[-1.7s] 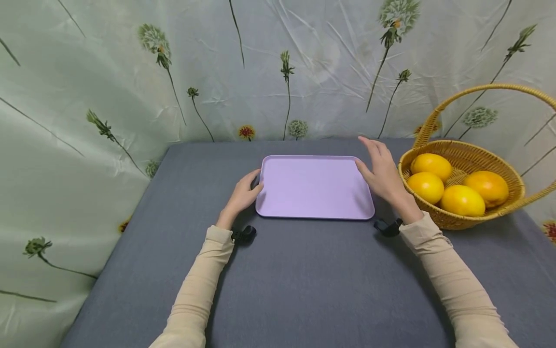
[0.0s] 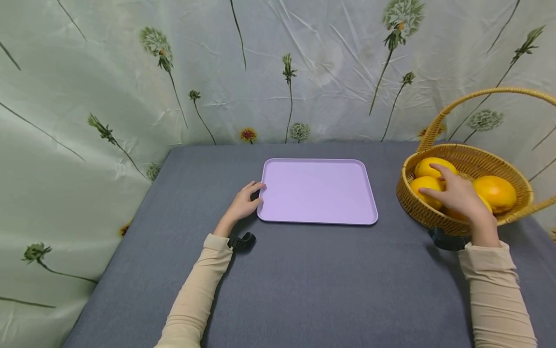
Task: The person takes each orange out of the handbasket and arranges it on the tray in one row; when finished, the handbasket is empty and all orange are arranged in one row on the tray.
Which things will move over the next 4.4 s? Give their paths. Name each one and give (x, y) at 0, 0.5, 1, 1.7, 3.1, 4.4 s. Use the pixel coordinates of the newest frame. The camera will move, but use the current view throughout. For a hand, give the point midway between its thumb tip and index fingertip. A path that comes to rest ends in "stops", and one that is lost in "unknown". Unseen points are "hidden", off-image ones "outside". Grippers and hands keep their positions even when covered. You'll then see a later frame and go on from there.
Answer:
orange: (426, 191) (424, 192) (424, 191) (422, 181) (417, 165) (348, 163)
right hand: (425, 177) (418, 189) (419, 190) (420, 180) (414, 162) (346, 161)

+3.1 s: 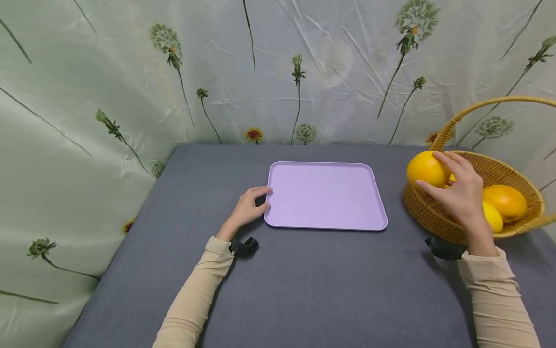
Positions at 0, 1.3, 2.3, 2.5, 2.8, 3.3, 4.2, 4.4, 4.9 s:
orange: (428, 171) (357, 167) (325, 168) (320, 166) (309, 165) (293, 164) (280, 165) stops
right hand: (425, 168) (354, 164) (323, 160) (319, 159) (309, 159) (294, 160) (281, 160) (279, 160) (286, 158)

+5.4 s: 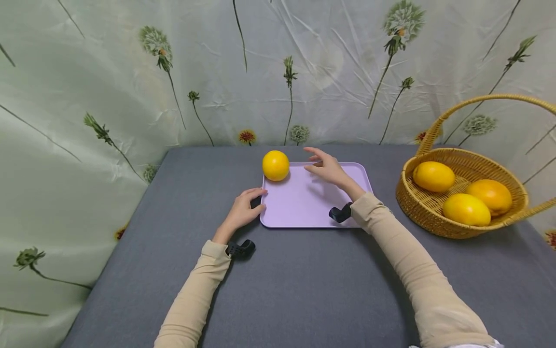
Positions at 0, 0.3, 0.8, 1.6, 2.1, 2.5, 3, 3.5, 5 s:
right hand: (303, 157) (318, 155) (342, 155) (385, 148) (414, 147) (428, 150) (430, 164) (426, 173) (426, 163)

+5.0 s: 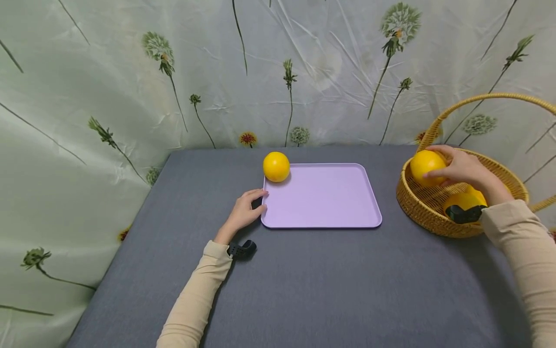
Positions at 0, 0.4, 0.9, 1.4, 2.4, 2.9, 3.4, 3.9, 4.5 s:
orange: (428, 168) (423, 164) (409, 156) (386, 157) (347, 163) (331, 165) (322, 166) (315, 166) (303, 166)
right hand: (425, 162) (421, 156) (409, 148) (388, 151) (350, 157) (335, 159) (326, 160) (319, 159) (308, 160)

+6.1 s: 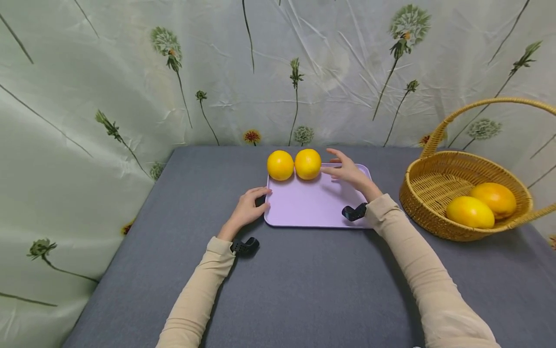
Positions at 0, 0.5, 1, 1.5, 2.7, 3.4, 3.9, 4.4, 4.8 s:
orange: (470, 213) (470, 213) (470, 213) (470, 213) (470, 213) (467, 213) (460, 211) (456, 207) (453, 196)
right hand: (322, 159) (345, 159) (369, 161) (396, 166) (456, 185) (457, 203) (455, 208) (448, 204) (448, 192)

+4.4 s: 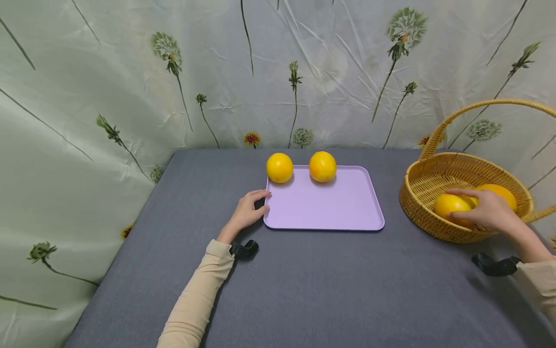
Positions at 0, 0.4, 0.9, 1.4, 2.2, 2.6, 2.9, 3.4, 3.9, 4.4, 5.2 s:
orange: (322, 167) (322, 167) (322, 167) (322, 167) (322, 167) (322, 167) (322, 167) (322, 167) (309, 167) (303, 167) (304, 167)
orange: (454, 209) (452, 198) (447, 180) (423, 168) (386, 161) (367, 164) (359, 165) (348, 169) (336, 170) (330, 169) (330, 169)
right hand: (447, 205) (447, 194) (444, 177) (421, 165) (386, 160) (365, 162) (357, 162) (348, 165) (337, 166) (330, 165) (350, 166)

